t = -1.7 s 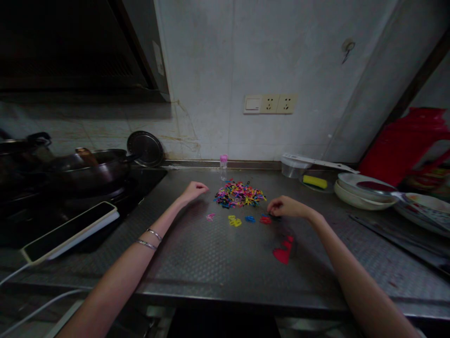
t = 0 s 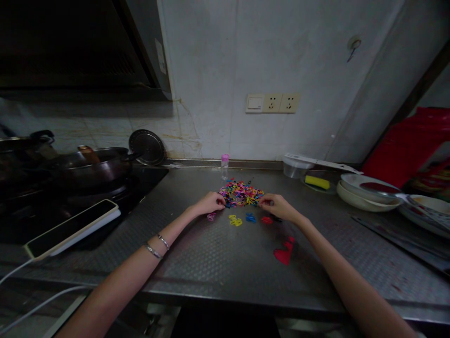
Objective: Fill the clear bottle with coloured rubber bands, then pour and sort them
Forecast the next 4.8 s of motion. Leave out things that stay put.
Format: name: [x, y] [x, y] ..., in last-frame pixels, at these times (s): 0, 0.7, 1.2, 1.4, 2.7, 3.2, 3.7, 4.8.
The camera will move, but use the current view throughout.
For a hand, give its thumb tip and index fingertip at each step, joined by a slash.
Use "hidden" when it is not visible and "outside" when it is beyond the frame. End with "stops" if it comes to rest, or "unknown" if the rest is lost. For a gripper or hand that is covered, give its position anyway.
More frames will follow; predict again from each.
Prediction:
black rubber band: [226, 206] [271, 210] hidden hidden hidden hidden hidden hidden
yellow rubber band: hidden hidden hidden [265, 197] [234, 211] hidden hidden hidden
left hand: [224, 208]/[226, 207] [266, 209]/[268, 210] [256, 205]/[258, 208] [235, 197]/[236, 199] [216, 200]/[216, 196] stops
right hand: [263, 205]/[259, 207] [277, 192]/[274, 192] [278, 200]/[274, 200] [269, 199]/[268, 200] [240, 210]/[238, 215] [249, 200]/[246, 202] [253, 202]/[250, 204] [256, 202]/[252, 204]

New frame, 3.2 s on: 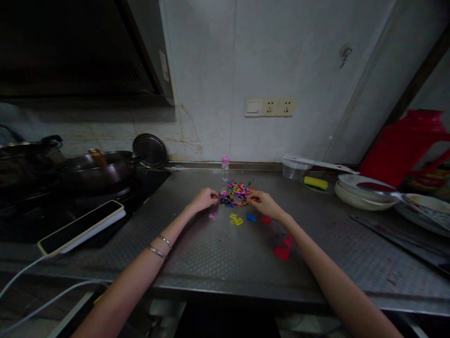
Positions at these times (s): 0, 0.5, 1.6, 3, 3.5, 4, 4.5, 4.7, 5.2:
black rubber band: [219, 200] [220, 200] [218, 199] [271, 209] hidden hidden hidden hidden hidden
black rubber band: hidden hidden hidden hidden hidden hidden [266, 191] [267, 198] [273, 210]
left hand: [218, 201]/[219, 199] [220, 200]/[220, 202] [217, 200]/[219, 200] [267, 209]/[271, 209] [254, 198]/[256, 199] [215, 192]/[217, 193] [216, 195]/[217, 196] [218, 200]/[218, 199] [215, 199]/[216, 199]
right hand: [249, 200]/[246, 202] [253, 201]/[250, 204] [256, 202]/[252, 204] [276, 192]/[273, 191] [277, 191]/[273, 187] [268, 194]/[262, 189] [272, 195]/[264, 189] [276, 204]/[266, 201] [283, 209]/[273, 211]

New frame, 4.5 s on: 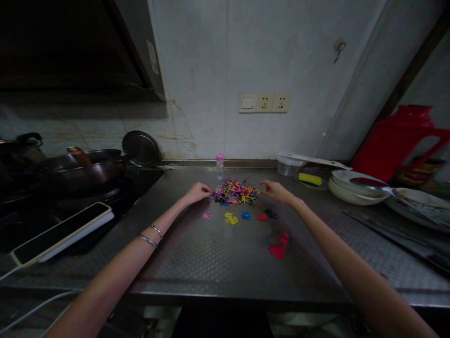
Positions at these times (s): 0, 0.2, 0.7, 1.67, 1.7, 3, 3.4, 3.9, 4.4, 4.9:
black rubber band: [262, 189] [263, 196] [268, 208] [266, 209] [266, 209] hidden hidden hidden hidden hidden
pink rubber band: hidden hidden hidden hidden hidden hidden hidden [236, 194] [208, 207] hidden
left hand: [211, 194]/[212, 194] [212, 198]/[212, 198] [209, 198]/[211, 198] [206, 200]/[207, 202] [206, 202]/[207, 204] [204, 206]/[205, 207] [202, 206]/[204, 207] [201, 205]/[204, 206] [200, 205]/[203, 205] [198, 201]/[200, 198]
right hand: [267, 192]/[259, 186] [271, 201]/[261, 199] [278, 207]/[268, 208] [272, 207]/[265, 210] [271, 207]/[265, 210] [239, 202]/[239, 203] [241, 199]/[240, 200] [237, 197]/[235, 197] [211, 208]/[208, 208] [241, 198]/[240, 199]

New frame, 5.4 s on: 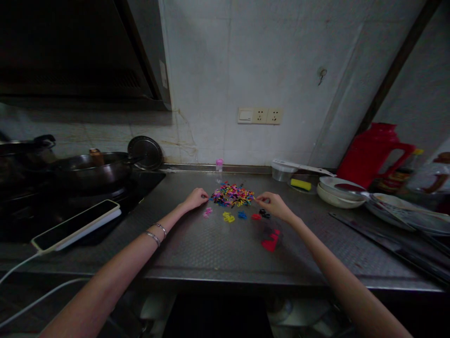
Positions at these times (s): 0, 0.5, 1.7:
left hand: [207, 199]/[210, 200] [228, 200]/[229, 200] [219, 190]/[220, 190]

